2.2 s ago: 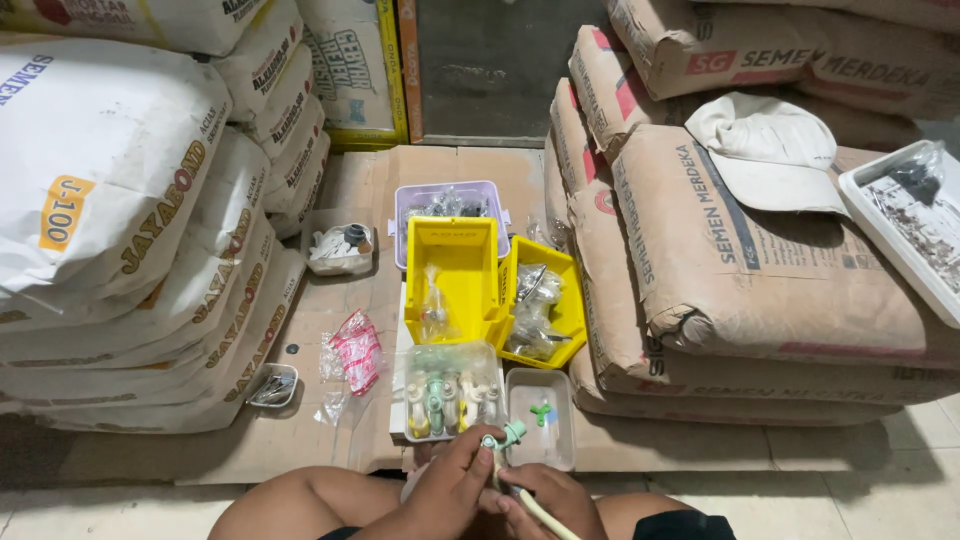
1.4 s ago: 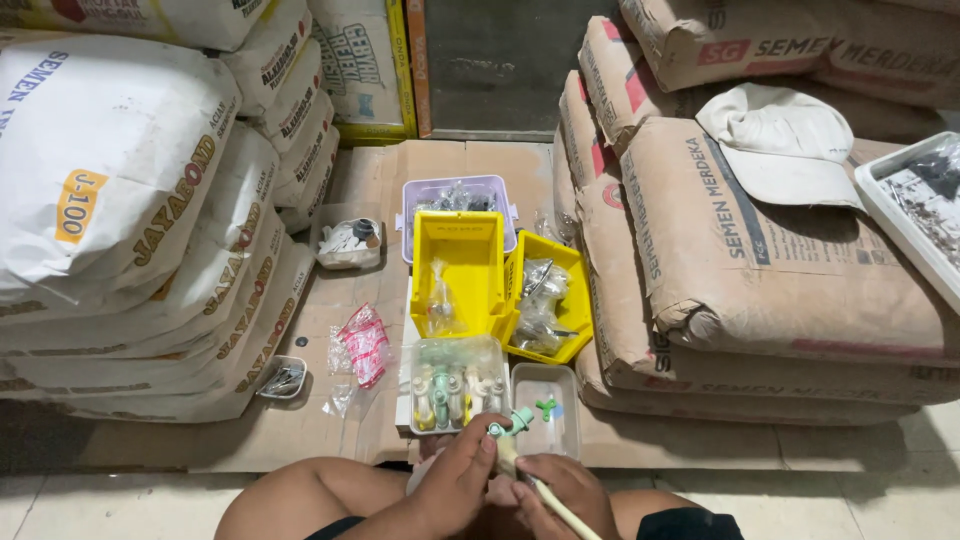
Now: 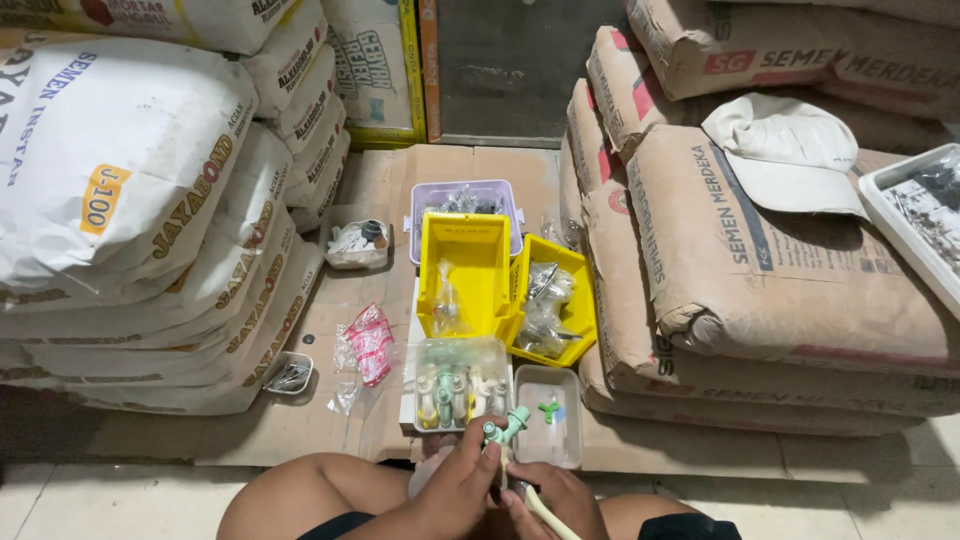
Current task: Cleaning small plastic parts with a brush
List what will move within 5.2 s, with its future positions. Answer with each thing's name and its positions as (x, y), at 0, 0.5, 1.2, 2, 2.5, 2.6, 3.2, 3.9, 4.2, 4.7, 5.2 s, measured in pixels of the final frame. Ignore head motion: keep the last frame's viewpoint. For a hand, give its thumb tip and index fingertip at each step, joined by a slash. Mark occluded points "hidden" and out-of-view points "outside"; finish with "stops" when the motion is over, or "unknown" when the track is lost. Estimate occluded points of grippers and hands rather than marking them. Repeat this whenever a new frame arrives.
mint green plastic faucet: (506, 430) (507, 431) (506, 436) (508, 459) (446, 443) (445, 442) (479, 396) (490, 399) (492, 394) (493, 400) (496, 404)
small cream-handled paintbrush: (530, 494) (534, 494) (548, 487) (535, 522) (496, 495) (494, 495) (511, 454) (530, 438) (539, 430) (525, 444) (546, 428)
left hand: (495, 444)/(505, 426) (498, 450)/(505, 427) (506, 461)/(515, 433) (509, 468)/(510, 455) (460, 450)/(448, 435) (463, 452)/(446, 435) (466, 398)/(477, 385) (485, 401)/(492, 382) (486, 392)/(493, 374) (484, 395)/(495, 380) (486, 397)/(503, 394)
right hand: (509, 492)/(511, 467) (515, 493)/(520, 464) (529, 478)/(533, 457) (514, 522)/(512, 495) (534, 520)/(542, 514) (523, 517)/(520, 500) (533, 481)/(525, 456) (550, 471)/(545, 446) (557, 461)/(553, 437) (543, 474)/(539, 452) (559, 455)/(558, 439)

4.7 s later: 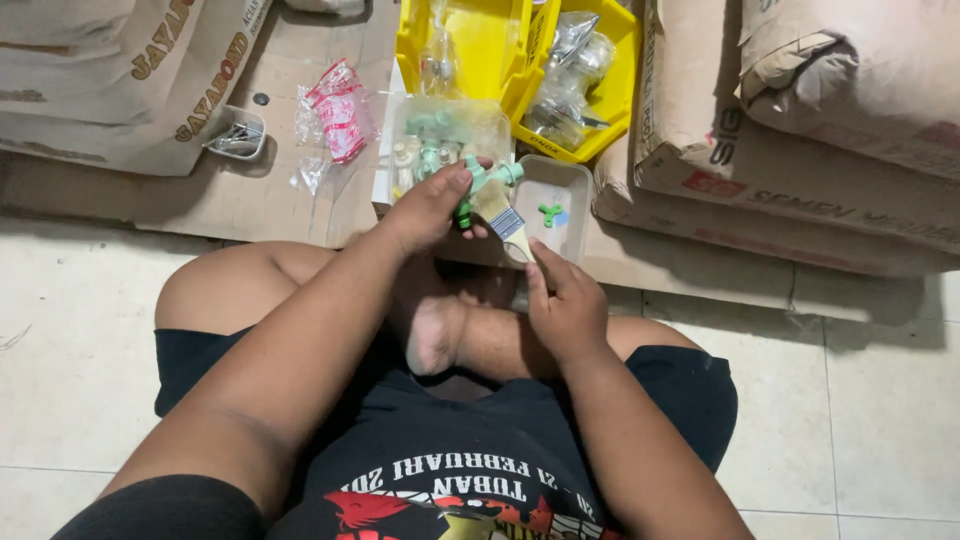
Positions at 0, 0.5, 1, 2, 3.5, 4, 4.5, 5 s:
small cream-handled paintbrush: (514, 233) (542, 214) (530, 226) (542, 220) (545, 217) (553, 213) (564, 208) (546, 211)
left hand: (470, 172)/(487, 160) (473, 175)/(495, 178) (476, 177)/(494, 183) (479, 174)/(486, 183) (490, 170)/(500, 180) (483, 169)/(491, 183) (464, 172)/(478, 183) (471, 173)/(476, 182)
right hand: (530, 266)/(529, 242) (553, 247)/(556, 227) (544, 256)/(545, 235) (559, 252)/(559, 227) (554, 250)/(559, 223) (560, 248)/(570, 222) (572, 243)/(581, 219) (558, 248)/(563, 223)

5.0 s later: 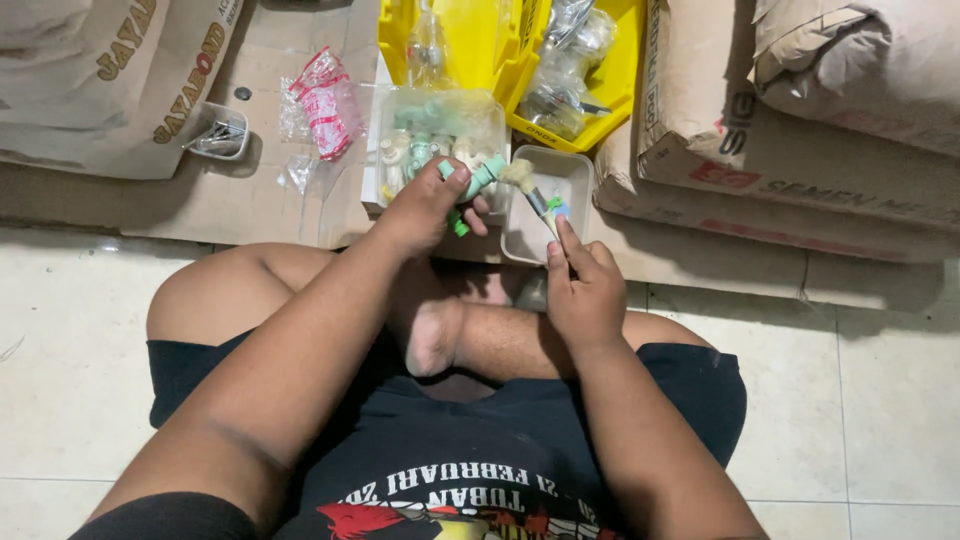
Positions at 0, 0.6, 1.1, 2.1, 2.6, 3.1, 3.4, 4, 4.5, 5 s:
small cream-handled paintbrush: (542, 210) (539, 211) (539, 215) (545, 212) (537, 214) (538, 229) (536, 233) (537, 226) stops
left hand: (462, 171)/(467, 179) (475, 179)/(473, 159) (479, 184)/(477, 166) (486, 193)/(484, 173) (481, 186)/(480, 167) stops
right hand: (555, 248)/(560, 222) (552, 250)/(554, 224) (549, 253)/(558, 226) (557, 246)/(562, 218) (550, 250)/(552, 226) (545, 253)/(550, 227) (546, 251)/(542, 245) (542, 245)/(539, 236) stops

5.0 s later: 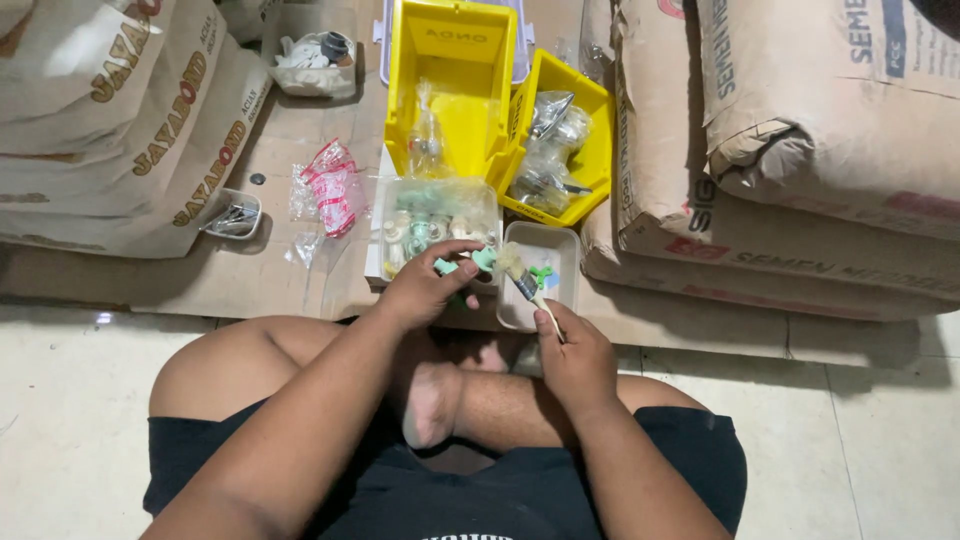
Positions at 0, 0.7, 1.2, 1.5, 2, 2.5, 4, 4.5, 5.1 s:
mint green plastic faucet: (465, 264) (466, 260) (472, 270) (478, 269) (486, 272) (489, 289) (477, 296) (459, 316) (435, 356)
small cream-handled paintbrush: (533, 293) (538, 291) (531, 305) (539, 298) (557, 291) (555, 314) (537, 316) (520, 332) (505, 368)
left hand: (476, 261)/(478, 244) (475, 261)/(475, 243) (485, 276)/(483, 249) (492, 277)/(481, 252) (495, 275)/(485, 248) (499, 295)/(493, 268) (495, 318)/(491, 316) (494, 330)/(462, 312) (479, 359)/(457, 327)
right hand: (541, 315)/(538, 303) (546, 311)/(546, 296) (541, 328)/(537, 312) (546, 317)/(545, 302) (555, 306)/(561, 295) (558, 326)/(552, 301) (539, 321)/(524, 312) (523, 341)/(512, 321) (515, 389)/(505, 342)

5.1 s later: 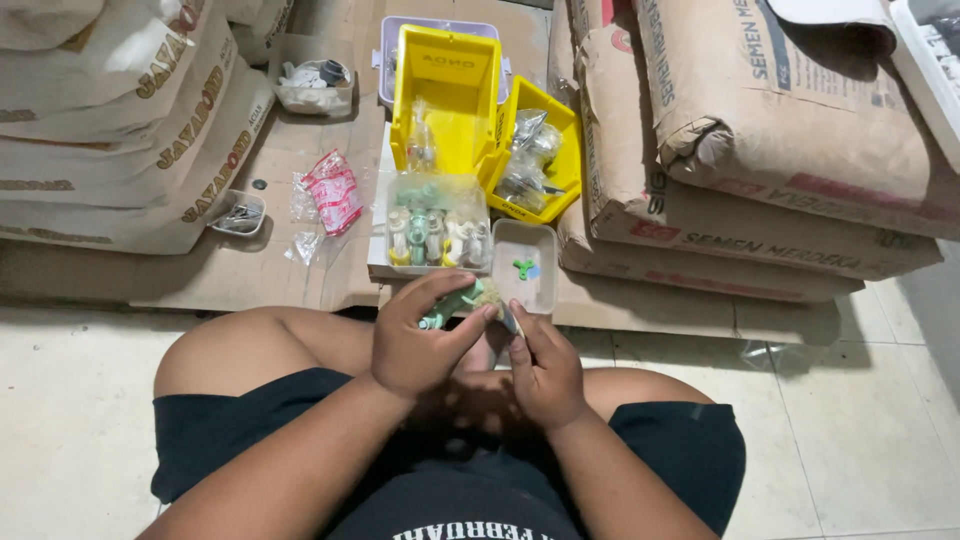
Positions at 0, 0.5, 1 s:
mint green plastic faucet: (453, 303) (457, 266) (490, 294)
small cream-handled paintbrush: (509, 321) (539, 279) (556, 318)
left hand: (490, 306)/(472, 277) (490, 258)/(464, 226) (502, 292)/(493, 267)
right hand: (517, 338)/(507, 300) (552, 297)/(548, 260) (563, 336)/(555, 308)

